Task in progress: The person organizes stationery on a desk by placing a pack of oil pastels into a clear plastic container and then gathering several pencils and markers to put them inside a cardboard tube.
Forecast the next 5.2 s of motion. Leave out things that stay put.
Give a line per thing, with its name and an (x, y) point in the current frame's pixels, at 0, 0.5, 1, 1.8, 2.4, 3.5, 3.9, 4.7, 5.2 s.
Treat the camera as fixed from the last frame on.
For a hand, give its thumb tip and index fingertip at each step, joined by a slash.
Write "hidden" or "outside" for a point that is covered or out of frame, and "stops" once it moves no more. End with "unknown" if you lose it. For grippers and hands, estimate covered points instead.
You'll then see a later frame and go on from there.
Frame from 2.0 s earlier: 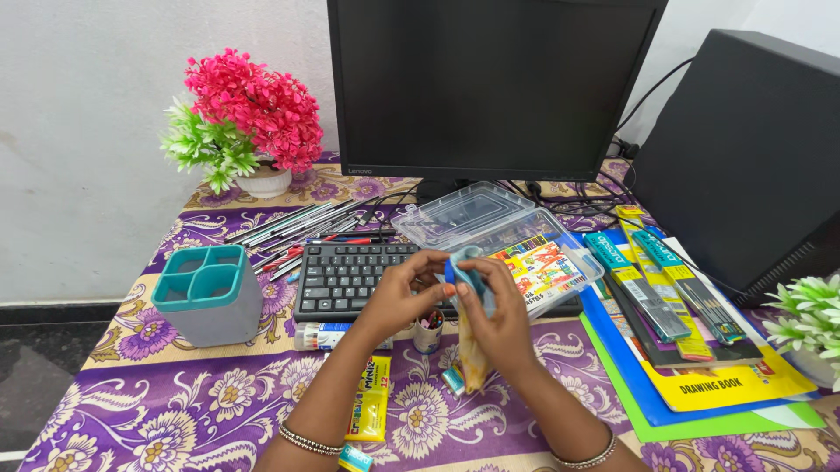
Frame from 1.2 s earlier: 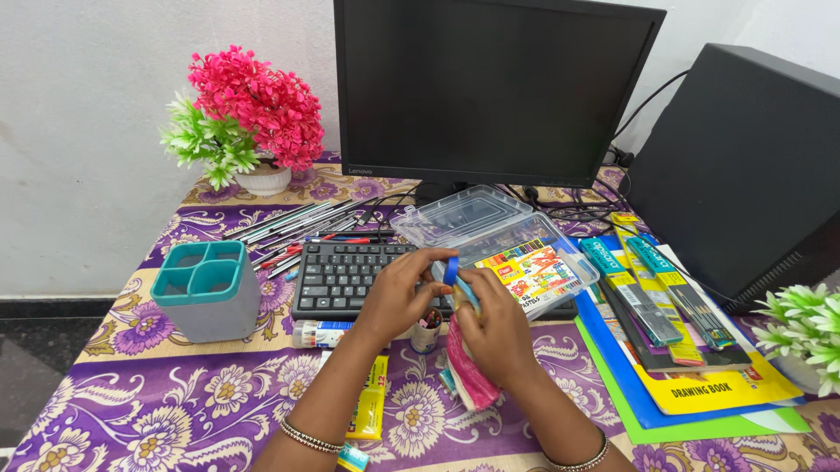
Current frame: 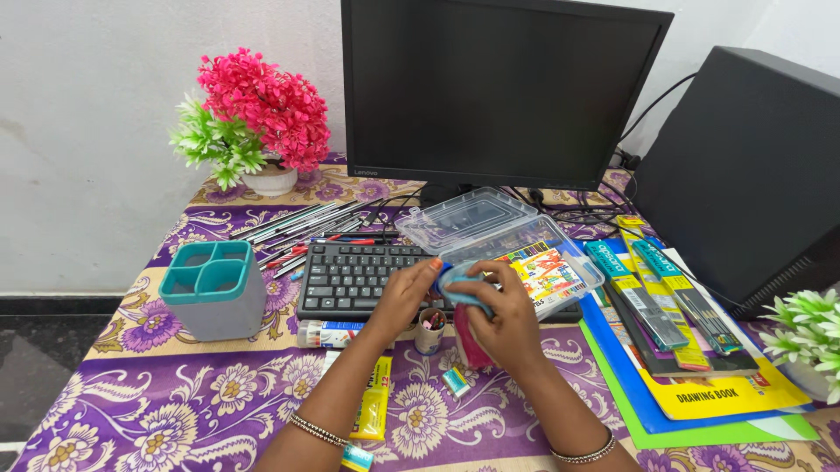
blue round cap: (442, 271) (449, 269) (438, 268) (459, 273) (477, 279) (463, 271) (458, 269) (458, 266) (462, 275)
left hand: (434, 266)/(446, 271) (455, 284)/(449, 258) (440, 262)/(435, 255) (458, 282)/(457, 282) (464, 296)/(468, 295) (464, 281)/(459, 278) (451, 273)/(458, 256) (461, 284)/(460, 251) (456, 281)/(465, 269)
right hand: (471, 306)/(452, 284) (466, 300)/(461, 273) (490, 279)/(491, 256) (473, 288)/(464, 265) (495, 274)/(472, 270) (471, 292)/(477, 278) (485, 281)/(489, 263) (490, 282)/(491, 262) (471, 297)/(468, 277)

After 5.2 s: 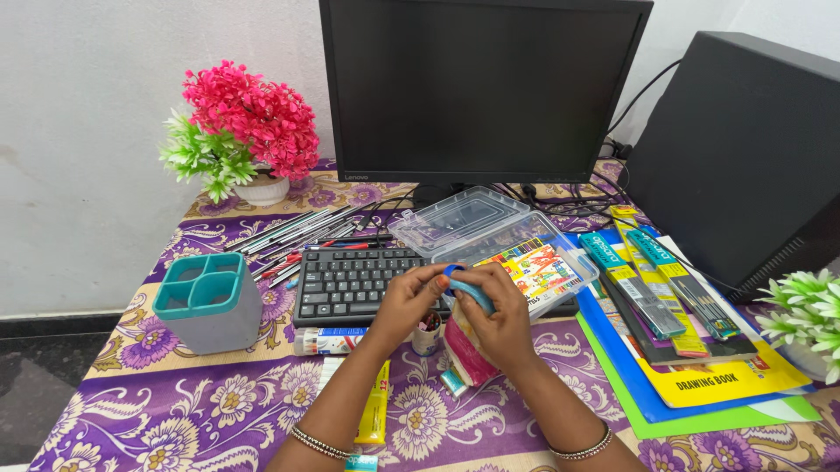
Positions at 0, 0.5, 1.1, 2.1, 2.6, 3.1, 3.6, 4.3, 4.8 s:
blue round cap: (453, 274) (451, 272) (431, 298) (426, 317) (425, 318) (427, 324) (426, 325) (432, 328) (434, 326)
blue, yellow and pink cloth: (466, 338) (474, 334) (478, 380) stops
left hand: (447, 280)/(456, 267) (448, 280)/(452, 265) (438, 312)/(442, 285) (429, 340)/(435, 305) (422, 305)/(422, 299) (426, 314)/(417, 315) (428, 315)/(413, 313) (427, 335)/(414, 321) (426, 325)/(418, 319)
right hand: (461, 295)/(456, 275) (464, 292)/(461, 271) (474, 315)/(465, 331) (441, 320)/(440, 315) (438, 318)/(436, 308) (437, 316)/(442, 315) (433, 316)/(431, 307) (437, 333)/(433, 314) (438, 324)/(434, 310)

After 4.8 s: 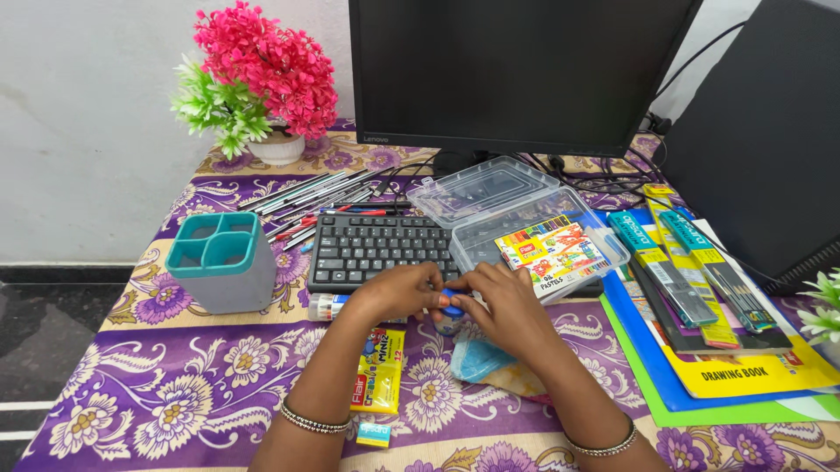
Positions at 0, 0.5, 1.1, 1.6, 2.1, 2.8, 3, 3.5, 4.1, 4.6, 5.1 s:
blue round cap: (453, 304) (455, 303) (455, 301) (457, 302) (526, 235) (479, 268) (477, 274) (481, 276) (481, 276) (481, 276) hidden
small cardboard pencil tube: (448, 323) (451, 321) (449, 320) (451, 322) (503, 247) (488, 287) (487, 293) (492, 299) stops
blue, yellow and pink cloth: (503, 368) (503, 368) (503, 368) (503, 368) (503, 368) (503, 368) (503, 368) (503, 368) (503, 368) (523, 373) (493, 325)
eraser in teal and yellow sleeve: (374, 434) (374, 434) (374, 434) (374, 434) (374, 434) (374, 434) (374, 434) (372, 437) (445, 292) (435, 256) (468, 277)
left hand: (444, 302)/(435, 295) (448, 311)/(433, 299) (445, 288)/(440, 281) (447, 308)/(439, 295) (461, 262)/(458, 243) (469, 284)/(472, 270) (469, 283)/(470, 268) (434, 271)/(436, 255) (447, 257)/(456, 260) (441, 251)/(440, 242) (476, 276)/(472, 261)
right hand: (458, 302)/(454, 287) (460, 305)/(455, 286) (452, 328)/(468, 291) (454, 320)/(451, 290) (519, 249)/(528, 220) (484, 273)/(483, 254) (489, 271)/(484, 249) (390, 445)/(368, 421) (453, 320)/(444, 280) (472, 396)/(451, 350) (483, 279)/(498, 261)

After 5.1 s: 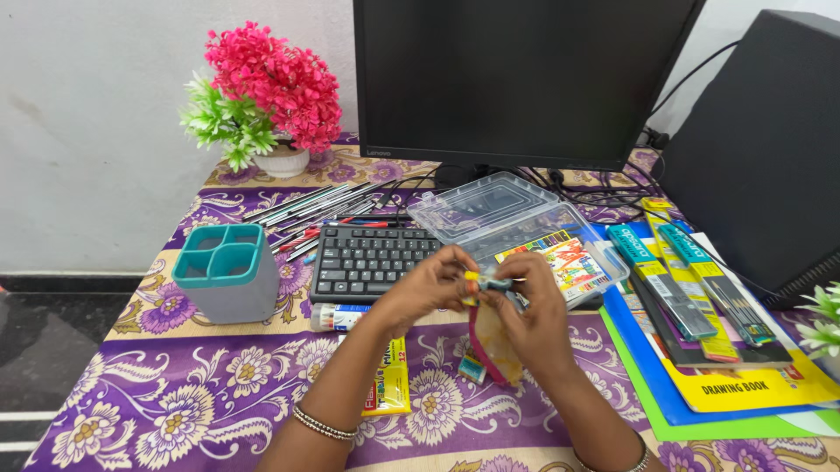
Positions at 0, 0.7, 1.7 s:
blue, yellow and pink cloth: (493, 334) (493, 334) (456, 359)
eraser in teal and yellow sleeve: (470, 287) (456, 253) (483, 270)
left hand: (477, 286)/(474, 272) (451, 248)/(450, 240) (484, 280)/(473, 259)
right hand: (485, 289)/(499, 271) (490, 280)/(490, 268) (496, 275)/(494, 262)

